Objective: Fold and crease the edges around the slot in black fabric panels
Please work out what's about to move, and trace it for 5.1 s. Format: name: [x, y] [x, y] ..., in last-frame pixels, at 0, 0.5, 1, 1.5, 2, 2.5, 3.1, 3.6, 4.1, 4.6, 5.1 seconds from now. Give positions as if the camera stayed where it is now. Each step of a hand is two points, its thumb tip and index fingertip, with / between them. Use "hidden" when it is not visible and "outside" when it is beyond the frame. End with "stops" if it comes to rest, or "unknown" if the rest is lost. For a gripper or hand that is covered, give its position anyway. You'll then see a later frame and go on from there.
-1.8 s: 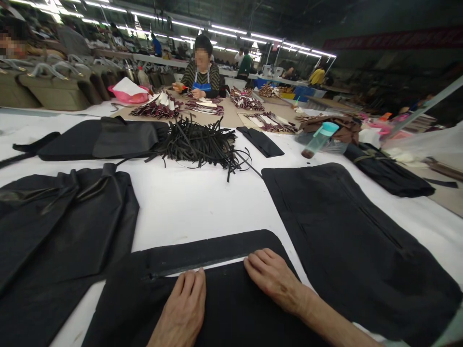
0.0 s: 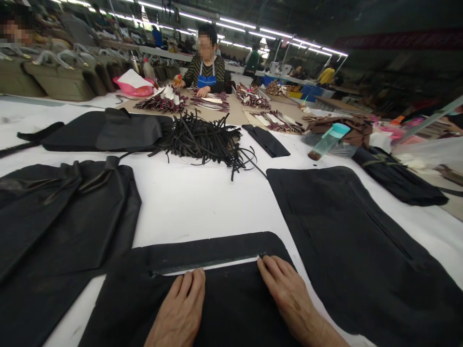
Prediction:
black fabric panel with slot: [213, 299] [212, 304] [200, 307] [199, 307] [199, 306] [200, 306] [204, 308] [198, 309] [203, 303] stops
left hand: [196, 301]/[206, 274] [201, 299]/[206, 272] [157, 294]/[169, 279] [149, 295]/[165, 284] [151, 299]/[159, 296] [133, 299]/[152, 289] [129, 310]/[161, 281] [137, 279]/[158, 276] [149, 277]/[164, 275] [156, 271]/[162, 277] [155, 269]/[163, 274]
right hand: [274, 277]/[257, 261] [241, 282]/[224, 274] [219, 275]/[204, 280] [183, 282]/[172, 285] [176, 289]/[161, 278] [170, 290]/[152, 278] [214, 289]/[196, 279] [206, 273]/[194, 278] [190, 270]/[181, 273] [187, 267]/[184, 272] [201, 261]/[198, 269]

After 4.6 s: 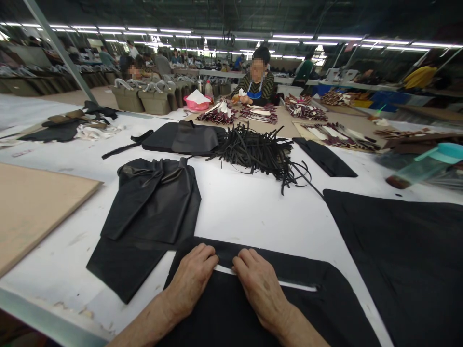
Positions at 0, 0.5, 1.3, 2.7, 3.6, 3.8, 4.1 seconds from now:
black fabric panel with slot: [253, 308] [254, 307] [250, 307] [251, 309] [261, 305] stops
left hand: [214, 263]/[217, 270] [213, 260]/[218, 267] [213, 253]/[216, 260] [210, 271]/[229, 262] [240, 285]/[252, 270] [239, 287]/[253, 271] [245, 287]/[262, 270]
right hand: [238, 269]/[235, 272] [252, 268]/[249, 275] [261, 265]/[256, 271] [264, 262]/[258, 267] [296, 277]/[296, 285] [296, 274]/[293, 280] [300, 271]/[296, 278]

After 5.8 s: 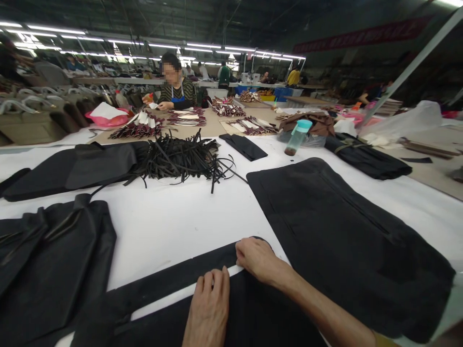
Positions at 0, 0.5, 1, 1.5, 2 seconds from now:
black fabric panel with slot: [204, 314] [205, 312] [202, 318] [192, 328] [192, 331]
left hand: [217, 292]/[225, 268] [230, 283]/[237, 260] [231, 283]/[237, 260] [196, 301]/[201, 279] outside/[144, 308]
right hand: [244, 259]/[241, 263] [247, 260]/[249, 256] [246, 260]/[244, 265] stops

